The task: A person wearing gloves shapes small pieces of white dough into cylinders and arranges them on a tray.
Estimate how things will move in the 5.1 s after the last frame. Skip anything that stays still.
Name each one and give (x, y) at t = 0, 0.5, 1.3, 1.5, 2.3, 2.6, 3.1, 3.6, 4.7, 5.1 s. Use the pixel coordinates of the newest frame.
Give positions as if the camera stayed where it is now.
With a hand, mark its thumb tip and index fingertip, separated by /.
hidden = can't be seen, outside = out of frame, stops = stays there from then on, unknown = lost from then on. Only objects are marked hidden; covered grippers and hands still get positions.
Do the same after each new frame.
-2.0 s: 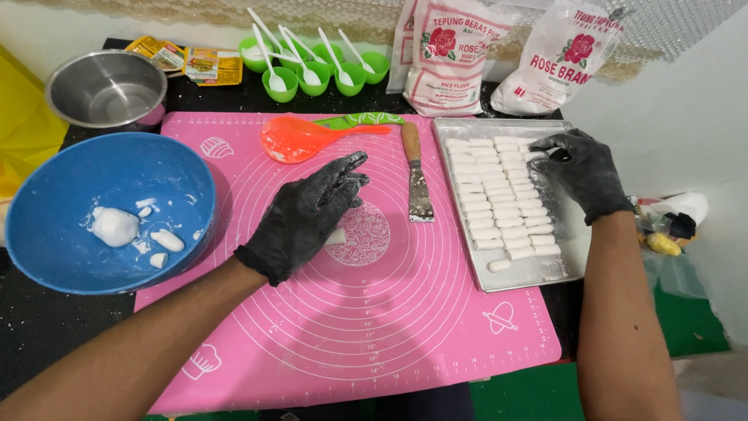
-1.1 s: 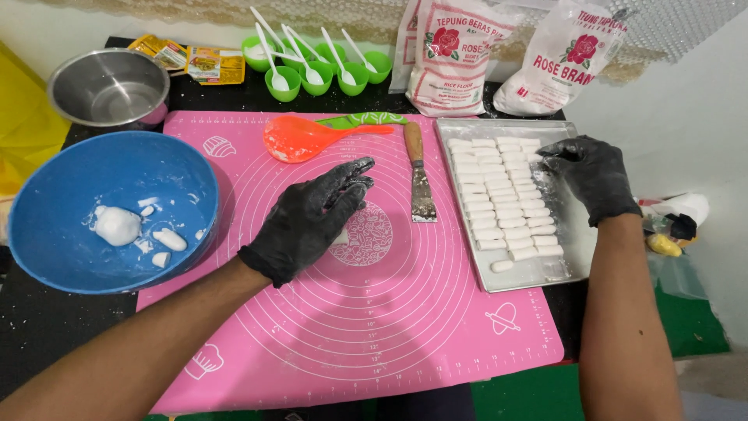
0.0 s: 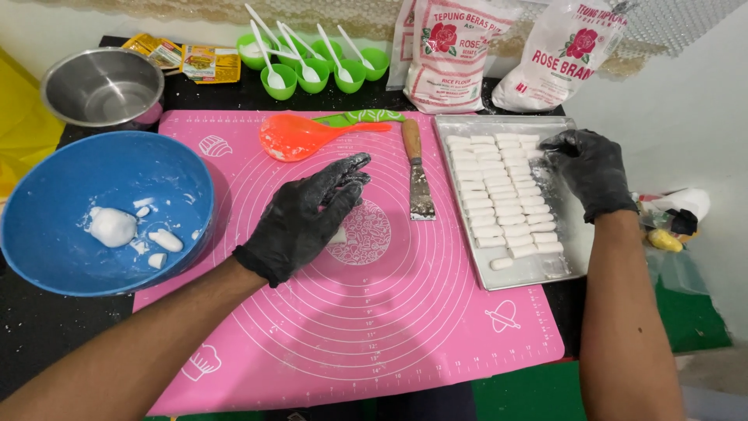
metal scraper with wooden handle: (417, 168) (417, 168) (408, 174) (400, 165) (336, 158) (329, 156) (339, 154) (359, 144) (347, 153) (347, 156)
left hand: (354, 190)/(366, 161) (353, 194)/(347, 149) (343, 168)/(335, 144) (338, 165)/(333, 138) (349, 192)/(337, 170) (345, 188)/(333, 162) (351, 190)/(336, 154) (330, 169)/(324, 147) (336, 169)/(328, 155) (337, 169)/(330, 158)
right hand: (553, 157)/(547, 143) (484, 145)/(483, 129) (404, 173)/(417, 145) (398, 166)/(401, 149) (343, 178)/(354, 143) (347, 176)/(350, 144) (346, 173)/(350, 151) (363, 163)/(369, 148) (354, 173)/(355, 150) (354, 177)/(354, 151)

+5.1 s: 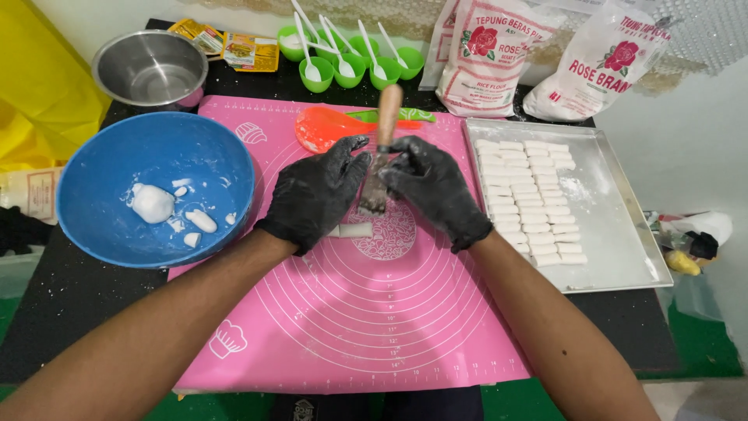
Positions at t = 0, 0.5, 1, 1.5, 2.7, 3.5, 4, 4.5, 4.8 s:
metal scraper with wooden handle: (382, 150) (377, 146) (374, 143) (370, 144) (356, 156) (352, 163) (351, 167) (350, 173) (347, 181)
small white dough cylinder: (355, 229) (355, 229) (355, 229) (355, 229) (355, 229) (354, 234) (353, 238) (354, 244) (356, 254)
left hand: (369, 162)/(360, 152) (373, 163)/(362, 156) (363, 157)/(354, 147) (360, 158)/(349, 132) (350, 176)/(353, 127) (345, 173)/(357, 134) (356, 177)/(351, 124) (339, 173)/(354, 135) (343, 162)/(342, 123)
right hand: (383, 172)/(385, 146) (374, 179)/(378, 147) (367, 187)/(371, 156) (367, 184)/(372, 158) (363, 191)/(361, 166) (354, 202)/(355, 178) (358, 206)/(357, 185) (360, 212)/(361, 189) (360, 222)/(359, 193)

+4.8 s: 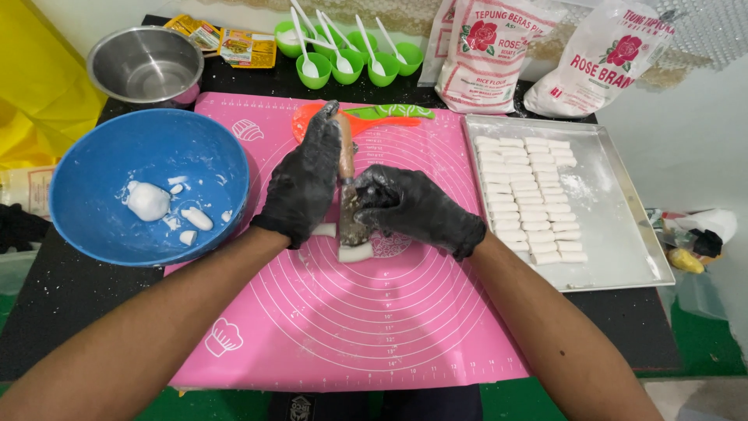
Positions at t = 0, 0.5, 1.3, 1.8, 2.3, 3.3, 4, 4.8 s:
metal scraper with wooden handle: (347, 179) (359, 174) (373, 154) (418, 111) (420, 112) (417, 128) (430, 157) (449, 124)
small white dough cylinder: (355, 251) (365, 246) (373, 230) (376, 176) (374, 170) (372, 166) (372, 159) (375, 149)
left hand: (343, 160)/(342, 121) (314, 116)/(334, 105) (325, 135)/(347, 122) (343, 239)/(359, 149) (362, 207)/(366, 160) (361, 135)/(381, 170) (360, 139)/(376, 158) (358, 130)/(381, 153)
right hand: (360, 219)/(359, 191) (367, 206)/(359, 181) (381, 188)/(374, 163) (406, 146)/(420, 125) (403, 144)/(421, 126) (401, 147)/(424, 124) (442, 181)/(436, 175) (388, 166)/(397, 129)

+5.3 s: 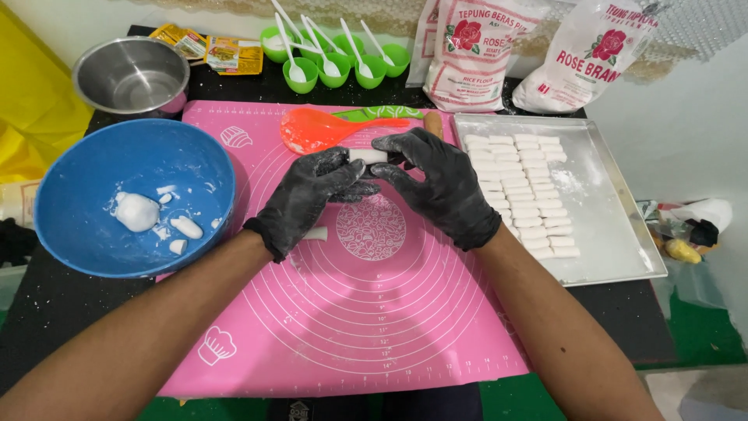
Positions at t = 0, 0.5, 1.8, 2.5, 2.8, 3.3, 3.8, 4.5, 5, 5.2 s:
small white dough cylinder: (367, 156) (372, 160) (372, 163) (379, 166) (378, 165) (376, 166) (374, 163) (372, 160) stops
left hand: (379, 160)/(376, 159) (373, 161)/(377, 160) (360, 156)/(382, 160) (356, 156)/(383, 164) (355, 153)/(381, 164) (359, 149)/(385, 160) (348, 145)/(384, 162) (342, 141)/(383, 159) (349, 143)/(385, 155) (343, 141)/(386, 152)
right hand: (375, 167)/(380, 144) (376, 168)/(381, 143) (372, 177)/(378, 142) (367, 178)/(374, 146) (368, 180)/(375, 148) (366, 182)/(373, 145) (375, 175)/(381, 148) (368, 174)/(379, 140) (380, 166)/(384, 140) (380, 163)/(384, 134)

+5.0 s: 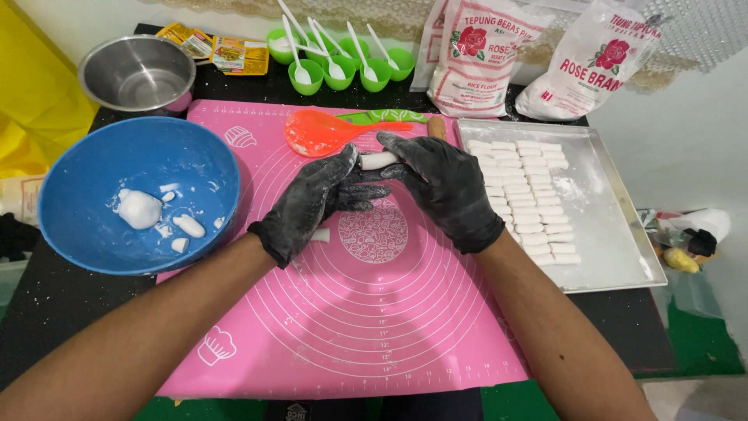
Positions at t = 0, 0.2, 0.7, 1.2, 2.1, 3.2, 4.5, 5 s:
left hand: (356, 143)/(390, 156) (349, 141)/(391, 154) (348, 140)/(393, 152) (350, 148)/(395, 161) (373, 167)/(376, 141) (392, 174)/(387, 152) (373, 167)/(371, 147) (364, 165)/(363, 148)
right hand: (385, 167)/(390, 142) (385, 164)/(390, 135) (383, 169)/(391, 139) (373, 173)/(384, 140) (375, 183)/(378, 161) (387, 175)/(388, 159) (376, 182)/(377, 159) (372, 185)/(373, 163)

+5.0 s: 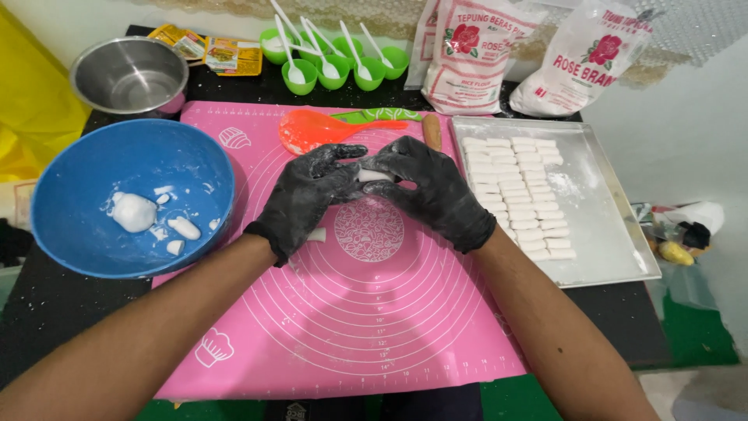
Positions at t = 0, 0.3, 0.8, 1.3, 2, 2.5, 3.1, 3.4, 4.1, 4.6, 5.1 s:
small white dough cylinder: (375, 175) (430, 134) (582, 157) (564, 168) stops
left hand: (361, 167)/(360, 150) (374, 175)/(369, 153) (381, 185)/(381, 166) (380, 189)/(381, 165) (381, 191)/(382, 167) stops
right hand: (370, 186)/(370, 165) (417, 148)/(425, 120) (574, 164)/(583, 144) (562, 177)/(563, 157) (563, 179)/(562, 165) (564, 178)/(563, 162) stops

